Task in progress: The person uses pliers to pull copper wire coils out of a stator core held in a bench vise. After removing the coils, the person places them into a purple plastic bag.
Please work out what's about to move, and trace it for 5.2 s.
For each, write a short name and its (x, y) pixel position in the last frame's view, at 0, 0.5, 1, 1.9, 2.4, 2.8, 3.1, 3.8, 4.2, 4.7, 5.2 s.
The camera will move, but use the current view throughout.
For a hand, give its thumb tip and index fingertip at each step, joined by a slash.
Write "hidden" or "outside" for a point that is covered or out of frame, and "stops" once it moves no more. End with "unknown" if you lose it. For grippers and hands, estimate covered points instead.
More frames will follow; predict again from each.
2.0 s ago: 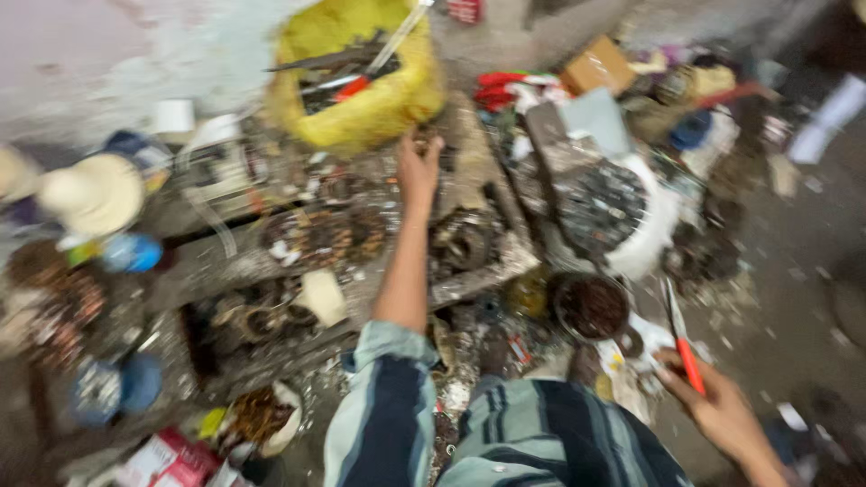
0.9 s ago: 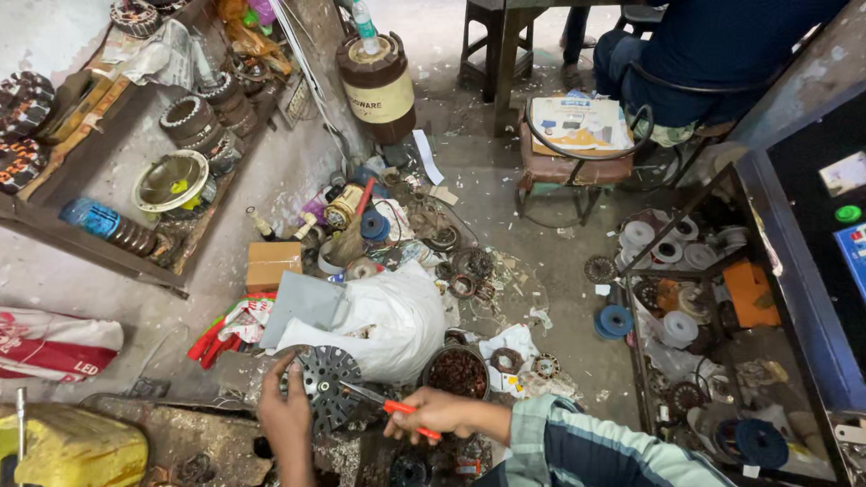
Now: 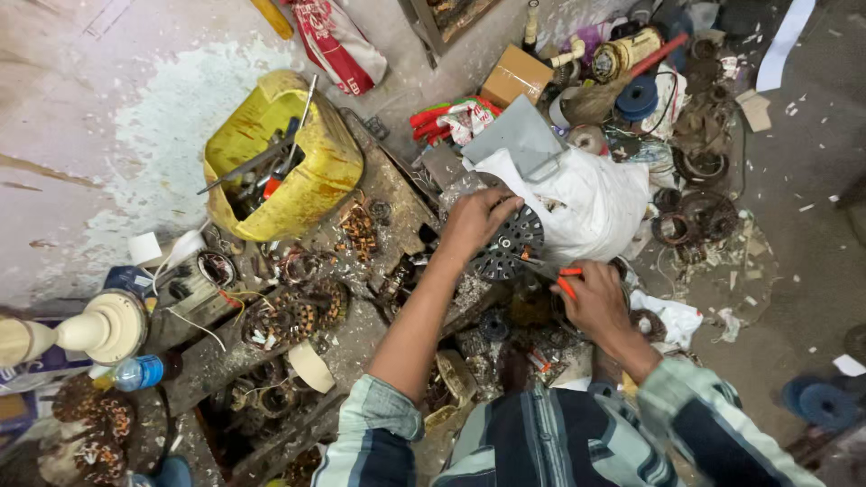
orange-handled pliers: (559, 277) (547, 299) (545, 304) (490, 319) (411, 222) (408, 217) (395, 217) stops
left hand: (520, 202)/(512, 195) (507, 208)/(500, 199) (485, 214)/(483, 201) (372, 270)/(358, 261) (374, 261)/(367, 255) (375, 245)/(361, 234) (369, 263)/(365, 242) (336, 241)/(336, 233) (351, 217)/(339, 208) (498, 357)/(463, 329) (655, 230)/(644, 209)
right hand: (556, 288)/(563, 278) (551, 340)/(553, 337) (558, 345)/(555, 347) (493, 343)/(488, 338) (409, 235)/(423, 218) (408, 232)/(417, 212) (405, 230)/(403, 210) (567, 369)/(567, 361) (678, 420)/(684, 414) (790, 424)/(797, 416) (683, 232)/(683, 220)

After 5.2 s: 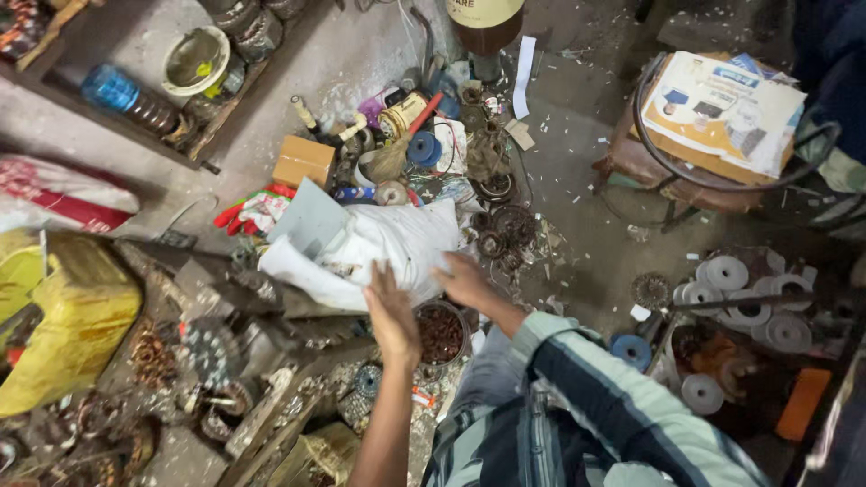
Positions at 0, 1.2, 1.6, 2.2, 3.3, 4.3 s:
purple plastic bag: hidden hidden hidden (488, 397) outside (295, 419)
left hand: (372, 289)/(380, 266) (502, 276)/(502, 298) (624, 315)/(623, 331) (507, 407)/(486, 453) outside (287, 437)/(284, 418)
right hand: (424, 272)/(428, 260) outside unknown

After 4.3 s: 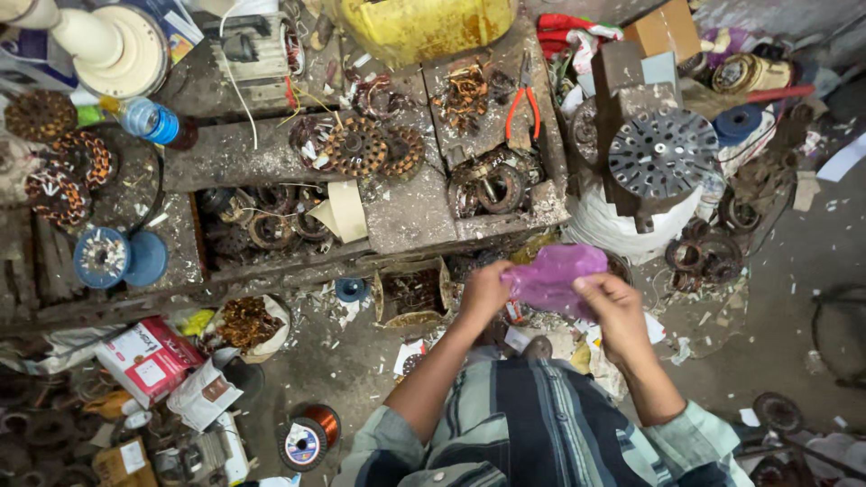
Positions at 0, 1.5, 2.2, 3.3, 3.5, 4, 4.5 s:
purple plastic bag: (555, 279) (561, 298) (521, 188) (511, 155) (503, 145) (503, 145) (499, 135)
bunch of copper wire coils: (464, 95) (475, 86) (473, 81) (475, 103) (493, 132) (493, 129) (486, 87)
left hand: (512, 279)/(515, 262) (480, 155)/(487, 91) (481, 116)/(482, 91) (481, 135)/(488, 129) (502, 162)/(510, 160) (497, 133)/(500, 135) (430, 135)/(432, 136)
right hand: (581, 285)/(579, 287) (607, 301)/(604, 299) (560, 176)/(561, 174) (528, 139)/(527, 141) (521, 139)/(520, 139) (531, 137)/(528, 141) (533, 152)/(543, 131)

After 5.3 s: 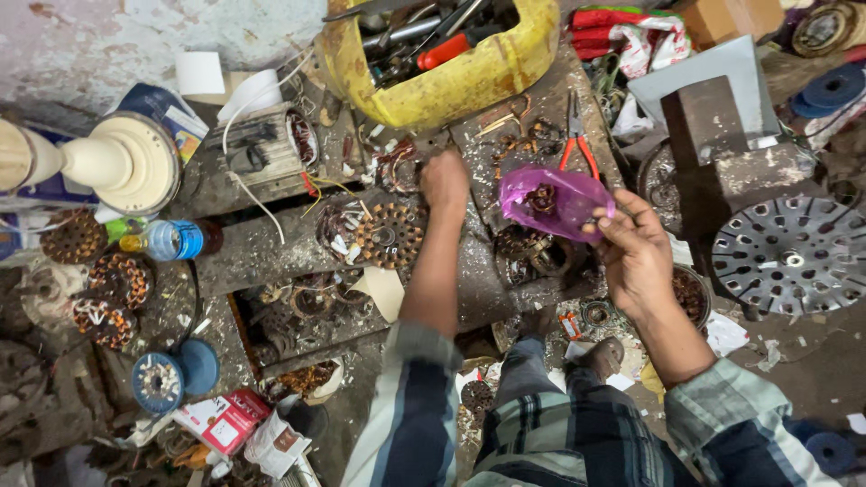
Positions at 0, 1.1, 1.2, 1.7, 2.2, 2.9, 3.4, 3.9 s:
purple plastic bag: (555, 202) (573, 205) (587, 220) (591, 260) (580, 245) (610, 310) (615, 305) (628, 298)
bunch of copper wire coils: (541, 200) (573, 208) (589, 225) (584, 267) (598, 286) (616, 311) (613, 303) (637, 300)
left hand: (459, 158)/(459, 158) (480, 200)/(487, 167) (482, 199)/(492, 168) (497, 175)/(505, 161) (562, 248)/(575, 228) (537, 206)/(541, 200) (601, 285)/(619, 277) (531, 121)/(533, 114)
right hand: (607, 222)/(617, 195) (619, 247)/(643, 184) (626, 255)/(652, 189) (642, 297)/(663, 221) (619, 265)/(631, 191) (663, 340)/(671, 274) (661, 336)/(671, 263) (673, 346)/(684, 279)

